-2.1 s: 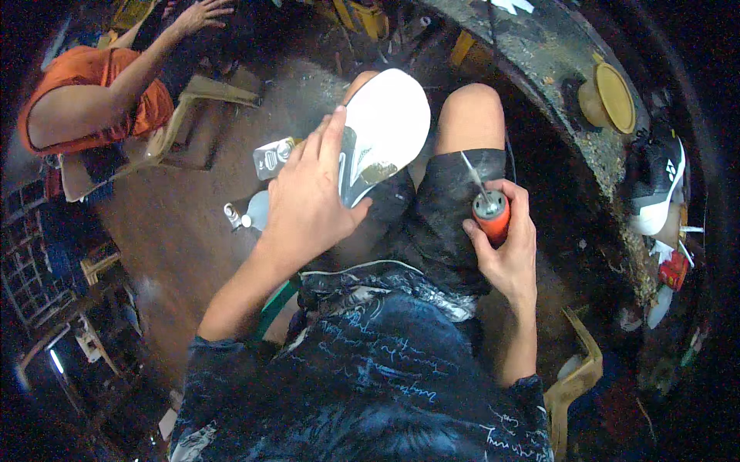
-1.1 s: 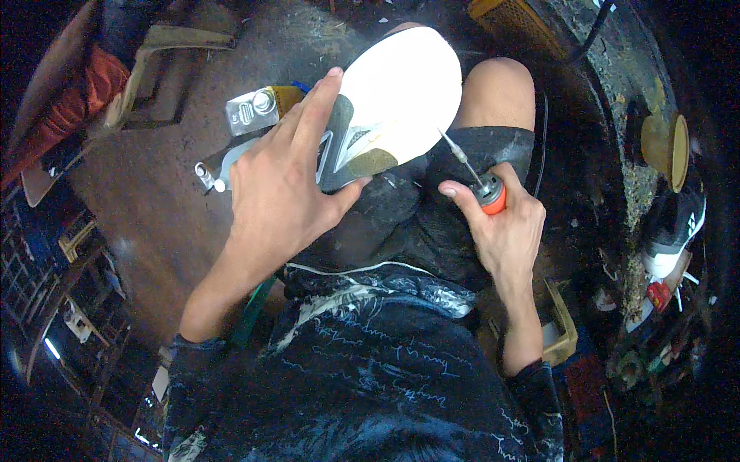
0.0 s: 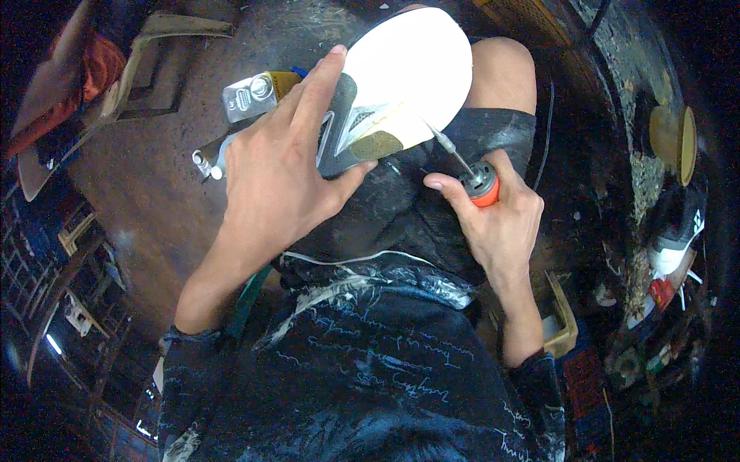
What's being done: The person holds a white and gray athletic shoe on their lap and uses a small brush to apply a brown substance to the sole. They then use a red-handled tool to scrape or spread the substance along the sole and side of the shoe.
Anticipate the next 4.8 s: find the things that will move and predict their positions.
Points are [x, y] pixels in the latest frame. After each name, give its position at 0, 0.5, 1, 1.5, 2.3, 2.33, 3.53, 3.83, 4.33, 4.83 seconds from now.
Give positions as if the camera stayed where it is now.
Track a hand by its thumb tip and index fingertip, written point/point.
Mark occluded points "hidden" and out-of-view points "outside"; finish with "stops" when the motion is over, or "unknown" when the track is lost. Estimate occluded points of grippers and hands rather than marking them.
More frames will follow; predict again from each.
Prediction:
white and gray athletic shoe: [354, 117] [353, 116] [369, 114] [365, 106] [361, 96] [361, 95] [366, 97] stops
red-handled rotary tool: [480, 182] [485, 185] [497, 188] [505, 193] [497, 181] [496, 181] [487, 179] [480, 180] [485, 178] [474, 183]
left hand: [356, 162]/[344, 48] [362, 161]/[348, 40] [346, 162]/[353, 45] [326, 194]/[277, 104] [332, 191]/[245, 98] [333, 191]/[245, 97] [339, 190]/[251, 99] [340, 190]/[252, 99] [340, 190]/[254, 98] [344, 188]/[258, 97]
right hand: [425, 180]/[480, 177] [430, 179]/[484, 179] [449, 174]/[492, 177] [454, 180]/[497, 183] [445, 162]/[488, 176] [445, 162]/[488, 176] [434, 163]/[482, 171] [426, 167]/[477, 174] [429, 162]/[479, 174] [419, 175]/[474, 178]

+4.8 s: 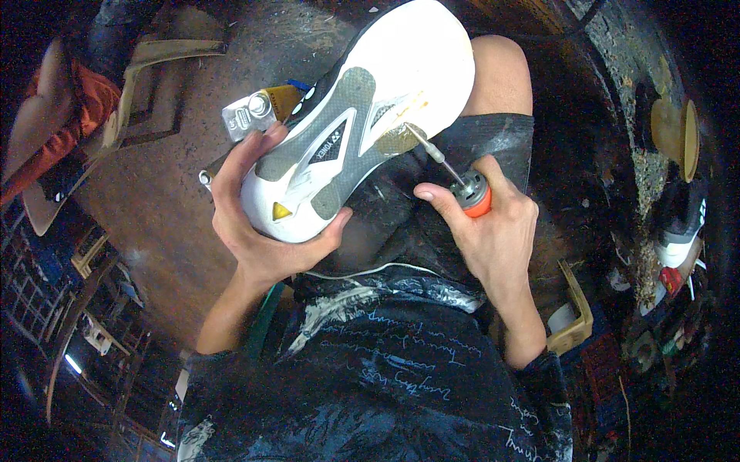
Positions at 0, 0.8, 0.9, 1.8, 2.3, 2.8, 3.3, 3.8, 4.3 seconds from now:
red-handled rotary tool: [472, 193] [479, 192] [482, 190] [492, 185] [483, 180] [479, 186] [487, 181] stops
left hand: [343, 210]/[249, 132] [336, 209]/[263, 133] [335, 209]/[259, 131] [336, 208]/[268, 131] unknown
right hand: [416, 190]/[472, 187] [421, 187]/[475, 186] [426, 185]/[474, 179] [434, 174]/[483, 180] [426, 171]/[477, 181] [422, 179]/[475, 181] [431, 173]/[480, 177] stops

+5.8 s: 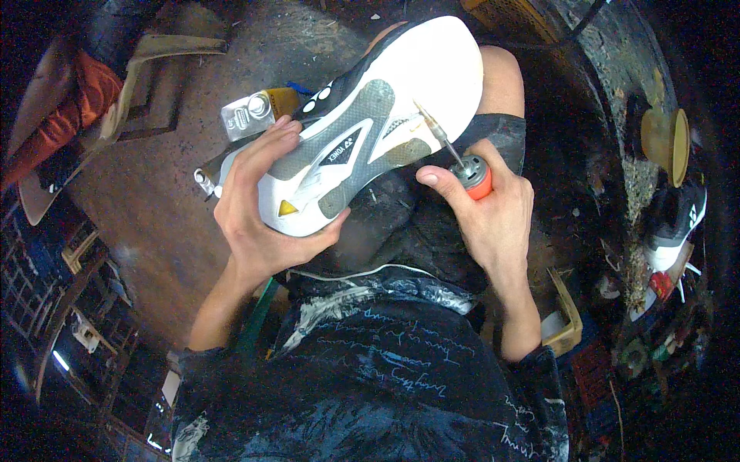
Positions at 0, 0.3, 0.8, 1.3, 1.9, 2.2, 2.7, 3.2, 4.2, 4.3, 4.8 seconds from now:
white and gray athletic shoe: [370, 127] [375, 129] [363, 123] [363, 125] [359, 134] [357, 138] [344, 154] [337, 171] [355, 174] [357, 174] [359, 178]
red-handled rotary tool: [473, 177] [477, 179] [486, 181] [468, 192] [466, 196] [467, 198] [469, 204] [464, 207] [467, 201] [469, 201] [476, 198]
left hand: [336, 202]/[292, 133] [336, 203]/[292, 132] [330, 201]/[280, 129] [332, 199]/[283, 130] [331, 202]/[281, 130] [332, 202]/[282, 131] [323, 198]/[282, 125] [320, 192]/[295, 124] [329, 201]/[295, 127] stops
right hand: [415, 172]/[465, 180] [419, 173]/[467, 179] [433, 172]/[477, 181] [411, 191]/[467, 187] [410, 197]/[468, 191] [411, 203]/[468, 194] [416, 210]/[469, 193] [411, 216]/[464, 193] [413, 202]/[469, 197] [414, 200]/[469, 197] [421, 194]/[472, 191]

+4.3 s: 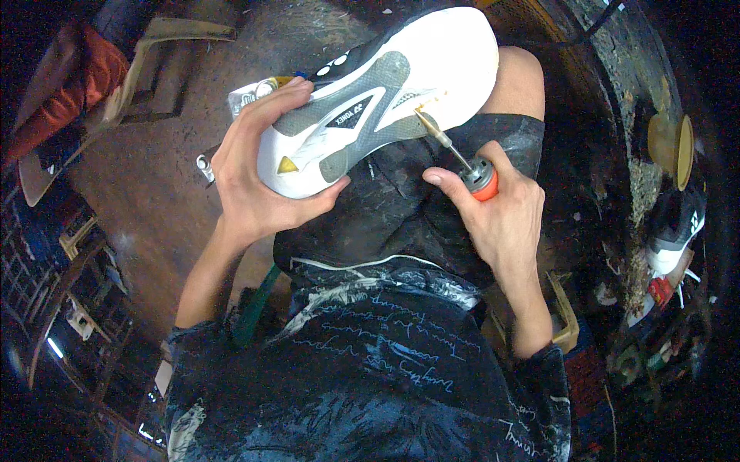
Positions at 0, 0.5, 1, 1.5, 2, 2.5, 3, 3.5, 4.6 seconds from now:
white and gray athletic shoe: [380, 104] [376, 107] [375, 112] [372, 116] [384, 124] [418, 140] stops
red-handled rotary tool: [480, 179] [487, 177] [492, 177] [503, 171] [527, 187] [535, 151] [559, 169] [478, 183] [560, 195]
left hand: [336, 172]/[304, 91] [335, 177]/[298, 98] [335, 185]/[296, 111] [334, 190]/[294, 116] [357, 214]/[300, 135] [386, 165]/[365, 94] [575, 66]/[578, 63] outside [567, 54]/[596, 24]
right hand: [424, 174]/[479, 176] [432, 168]/[482, 172] [440, 164]/[486, 176] [459, 153]/[493, 177] [543, 128]/[523, 136] [494, 171]/[552, 96] [503, 201]/[601, 112] [448, 211]/[517, 122] [512, 185]/[596, 169]

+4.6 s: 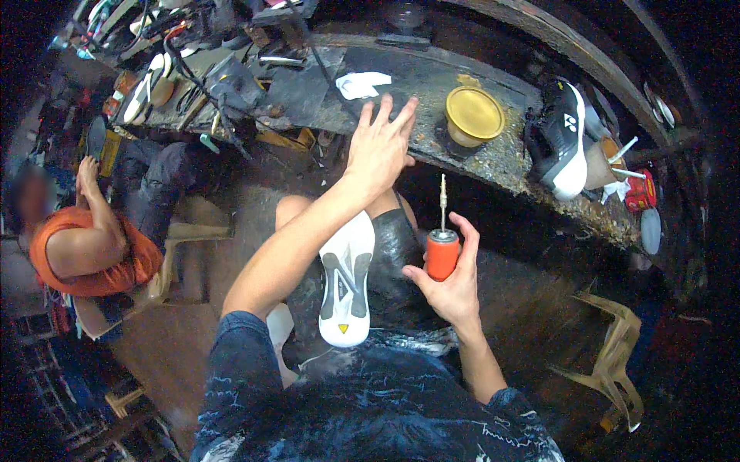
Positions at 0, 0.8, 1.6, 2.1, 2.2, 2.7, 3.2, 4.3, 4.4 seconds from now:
red-handled rotary tool: [442, 252] [445, 253] [437, 254] [438, 257] [440, 256] [442, 253] [433, 254] [378, 279] [380, 280]
left hand: [407, 159]/[407, 119] [390, 174]/[374, 145] [336, 158]/[345, 129] [312, 150]/[339, 119] [321, 153]/[332, 116] [338, 142]/[319, 97] [323, 144]/[332, 142] [318, 217]/[345, 202] [320, 217]/[350, 202]
right hand: [407, 269]/[456, 215] [408, 273]/[457, 221] [401, 275]/[448, 219] [404, 278]/[450, 223] [406, 277]/[451, 222] [407, 275]/[453, 218] [402, 272]/[436, 216] [385, 295]/[386, 239] [384, 295]/[387, 239]

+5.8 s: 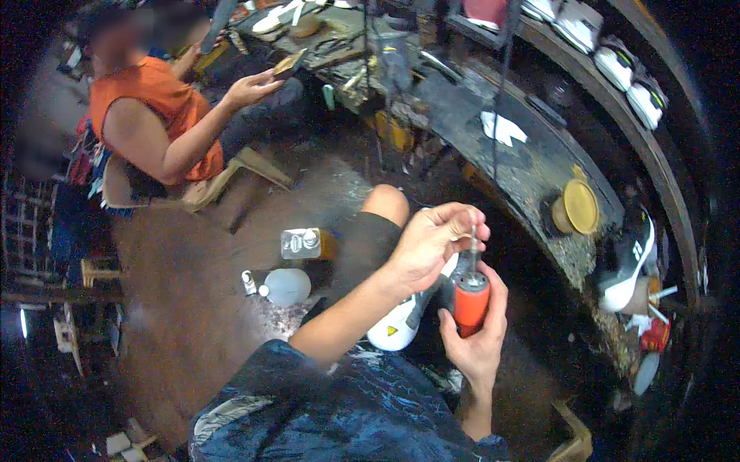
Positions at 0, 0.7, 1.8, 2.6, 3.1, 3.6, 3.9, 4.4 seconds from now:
red-handled rotary tool: [471, 300] [496, 315] [502, 315] [496, 311] stops
left hand: [466, 214]/[477, 219] [512, 221]/[530, 188] [529, 200]/[528, 189] [532, 200]/[534, 190] [536, 200]/[546, 191] [506, 213]/[520, 168] [487, 202]/[516, 164] [485, 201]/[490, 186]
right hand: [444, 311]/[483, 265] [460, 315]/[514, 290] [475, 315]/[520, 290] [469, 312]/[511, 285] [479, 311]/[518, 289] [477, 313]/[515, 289] [475, 313]/[512, 289] [471, 312]/[510, 286]

